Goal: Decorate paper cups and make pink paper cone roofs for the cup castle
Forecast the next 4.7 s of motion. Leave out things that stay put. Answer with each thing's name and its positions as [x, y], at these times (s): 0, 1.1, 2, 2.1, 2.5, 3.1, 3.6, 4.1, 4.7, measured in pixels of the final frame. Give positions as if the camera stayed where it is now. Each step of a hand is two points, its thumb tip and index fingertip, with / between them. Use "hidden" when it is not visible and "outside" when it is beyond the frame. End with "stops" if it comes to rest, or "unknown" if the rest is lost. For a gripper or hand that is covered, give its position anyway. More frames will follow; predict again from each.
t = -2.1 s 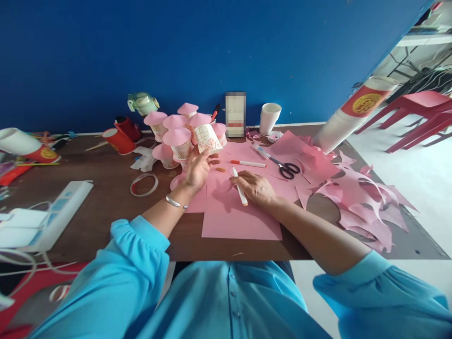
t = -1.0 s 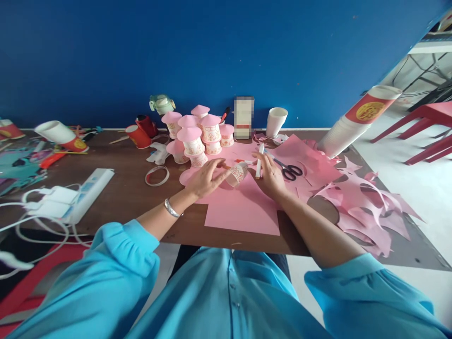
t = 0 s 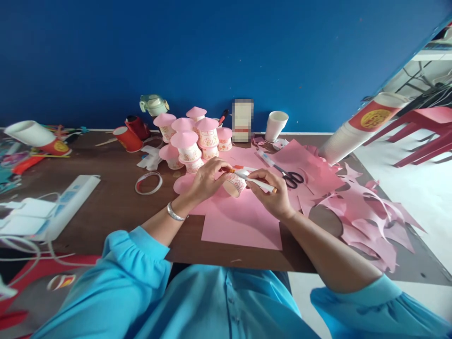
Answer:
decorated white paper cup: [235, 185] [235, 185] [239, 183] [239, 183] [234, 171] [236, 195] stops
white marker with orange tip: [257, 183] [255, 177] [261, 164] stops
orange marker cap: [230, 170] [234, 171] [248, 160] [249, 159] [253, 155] stops
white and blue glue tube: [262, 155] [262, 155] [262, 155] [262, 155] [262, 155] [262, 155] [262, 155] [261, 149] [231, 166]
left hand: [230, 171]/[231, 171] [233, 174]/[233, 173] [233, 180]/[234, 171] [232, 183]/[232, 174] [227, 172]/[221, 170] [221, 177]/[226, 173] [232, 175]/[231, 170] [230, 173]/[228, 171] [231, 173]/[231, 167]
right hand: [248, 181]/[249, 181] [246, 181]/[248, 175] [268, 168]/[263, 164] [269, 168]/[265, 165] [256, 170]/[253, 163] [233, 206]/[230, 175] [270, 165]/[265, 161] [266, 153]/[266, 150] [238, 169]/[238, 169]

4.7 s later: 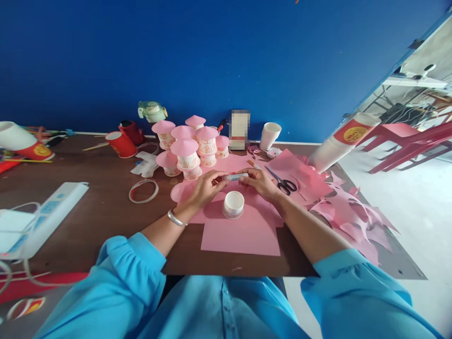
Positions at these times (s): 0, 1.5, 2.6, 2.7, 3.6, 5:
white and blue glue tube: [238, 176] [229, 177] [228, 179] [229, 180] [245, 181] [241, 179]
left hand: [230, 180]/[229, 174] [230, 178]/[228, 174] [232, 180]/[230, 176] [232, 181]/[230, 177] [238, 217]/[243, 193] [239, 214]/[236, 195]
right hand: [238, 176]/[236, 176] [244, 173]/[242, 184] [244, 174]/[245, 185] [243, 174]/[246, 186] [243, 181]/[247, 180] [243, 178]/[249, 179]

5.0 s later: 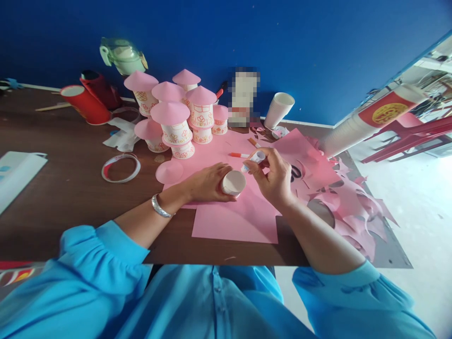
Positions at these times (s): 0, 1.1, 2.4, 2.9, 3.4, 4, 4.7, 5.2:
decorated white paper cup: [233, 184] [231, 177] [230, 172] stops
white and blue glue tube: [254, 161] [255, 161] [253, 168] [255, 169] [249, 178] [249, 182] [248, 184] [237, 188]
left hand: [235, 200]/[233, 179] [234, 191]/[231, 173] [232, 186]/[231, 167] [232, 185]/[233, 166] [235, 187]/[236, 164] [235, 185]/[237, 164] [235, 184]/[238, 161] [235, 186]/[236, 165]
right hand: [245, 160]/[252, 161] [247, 159]/[256, 162] [244, 166]/[251, 168] [244, 170]/[250, 168] [239, 178]/[245, 177] [243, 180]/[246, 180] [239, 181]/[241, 179] [228, 188]/[231, 183]

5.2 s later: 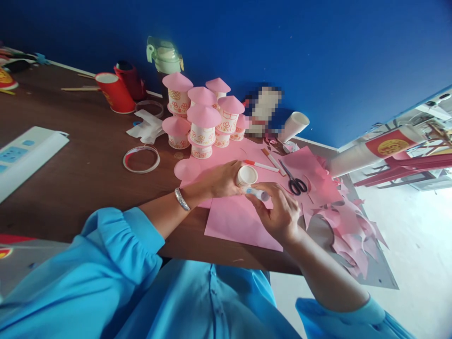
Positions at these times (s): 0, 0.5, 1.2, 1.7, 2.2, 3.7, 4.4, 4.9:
white and blue glue tube: [257, 193] [248, 187] [280, 168] [269, 165] [260, 162] [269, 162] [273, 162] [276, 170]
right hand: [248, 192]/[252, 187] [240, 188]/[243, 186] [279, 164]/[279, 165] [260, 164]/[263, 166] [251, 161]/[255, 163] [259, 162]/[263, 164] [264, 161]/[268, 166] [266, 167]/[272, 173]

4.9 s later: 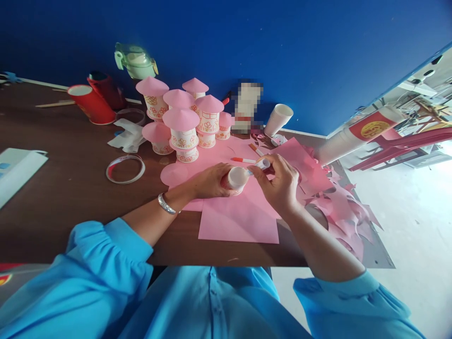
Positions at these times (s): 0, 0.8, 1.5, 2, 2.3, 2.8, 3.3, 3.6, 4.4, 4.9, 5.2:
white and blue glue tube: [261, 166] [263, 170] [263, 155] [260, 187] [260, 181] [259, 182] [260, 183] [284, 159] [277, 162] stops
left hand: [238, 191]/[243, 173] [238, 192]/[242, 174] [240, 190]/[239, 157] [253, 194]/[260, 179] [251, 189]/[254, 173] [252, 189]/[255, 173] [253, 191]/[254, 175] [238, 169]/[240, 154] [237, 161]/[232, 151] [248, 162]/[244, 153] [248, 162]/[246, 152]
right hand: [250, 164]/[258, 170] [254, 168]/[261, 172] [272, 156]/[269, 154] [266, 178]/[252, 185] [262, 185]/[261, 176] [263, 185]/[262, 178] [261, 187]/[262, 179] [278, 166]/[278, 162] [270, 165]/[264, 160] stops

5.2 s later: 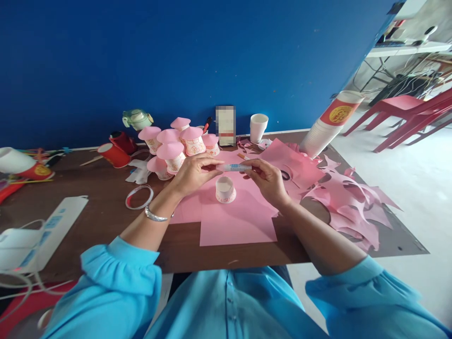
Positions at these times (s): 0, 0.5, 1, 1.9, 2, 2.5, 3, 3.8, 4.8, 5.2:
white and blue glue tube: [238, 168] [235, 170] [250, 172] stops
pink paper cone roof: hidden hidden [176, 193] [172, 192] [175, 187] [223, 182] [224, 183] [223, 180] [224, 184] [223, 184]
left hand: [226, 172]/[226, 163] [227, 173]/[230, 160] [179, 201]/[179, 186] [177, 200]/[173, 188] [184, 196]/[178, 181] [235, 197]/[227, 165] [217, 174]/[213, 169] [218, 177]/[211, 186] stops
right hand: [244, 169]/[241, 166] [243, 170]/[240, 168] [261, 168]/[256, 166] [259, 164]/[255, 162] [254, 164]/[251, 163] [235, 186]/[238, 192] [236, 177]/[244, 186] stops

